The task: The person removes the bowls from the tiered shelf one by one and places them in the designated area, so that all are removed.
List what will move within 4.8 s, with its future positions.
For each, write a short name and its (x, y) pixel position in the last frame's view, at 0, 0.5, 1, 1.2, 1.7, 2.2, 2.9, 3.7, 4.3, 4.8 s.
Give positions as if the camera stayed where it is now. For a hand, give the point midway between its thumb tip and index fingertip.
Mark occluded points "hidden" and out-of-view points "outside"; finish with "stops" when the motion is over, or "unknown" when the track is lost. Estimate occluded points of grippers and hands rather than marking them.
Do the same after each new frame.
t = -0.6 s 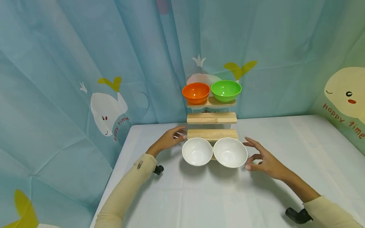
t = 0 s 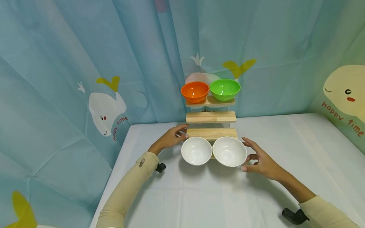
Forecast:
white bowl: (230, 151) (230, 151) (230, 151) (230, 151) (230, 151) (230, 152) (230, 152) (233, 153) (237, 156) (239, 160)
right hand: (249, 152) (247, 153) (245, 153) (243, 154) (242, 153) (242, 153) (242, 153) (246, 155) (250, 157) (253, 161)

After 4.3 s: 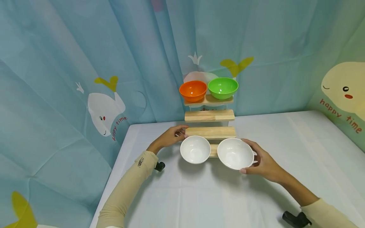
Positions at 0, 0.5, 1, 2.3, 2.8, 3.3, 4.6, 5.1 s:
white bowl: (236, 154) (238, 158) (237, 170) (216, 185) (207, 188) (197, 190) (176, 188) (171, 187)
right hand: (248, 155) (251, 159) (250, 168) (229, 182) (220, 185) (209, 187) (188, 185) (183, 184)

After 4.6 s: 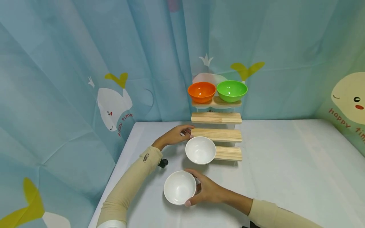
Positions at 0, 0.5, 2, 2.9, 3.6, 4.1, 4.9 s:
right hand: (192, 185) (187, 184) (188, 186) (195, 185) (213, 185) (230, 178) (225, 155)

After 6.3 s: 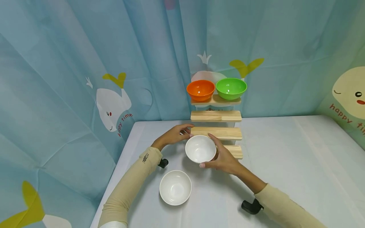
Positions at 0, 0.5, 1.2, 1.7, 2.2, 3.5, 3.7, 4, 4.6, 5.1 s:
white bowl: (201, 149) (200, 149) (199, 149) (201, 151) (204, 152) (213, 164) (214, 166) (214, 170) (215, 178) (213, 185)
right hand: (211, 149) (209, 149) (208, 149) (210, 151) (212, 152) (223, 163) (224, 165) (225, 169) (226, 175) (224, 182)

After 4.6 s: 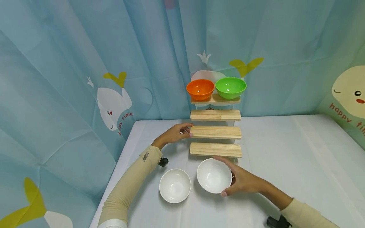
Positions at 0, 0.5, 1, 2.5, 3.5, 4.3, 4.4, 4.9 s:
white bowl: (214, 176) (212, 184) (209, 189) stops
right hand: (225, 174) (223, 180) (221, 185) (226, 182) (251, 133) (259, 98) (259, 94) (253, 83)

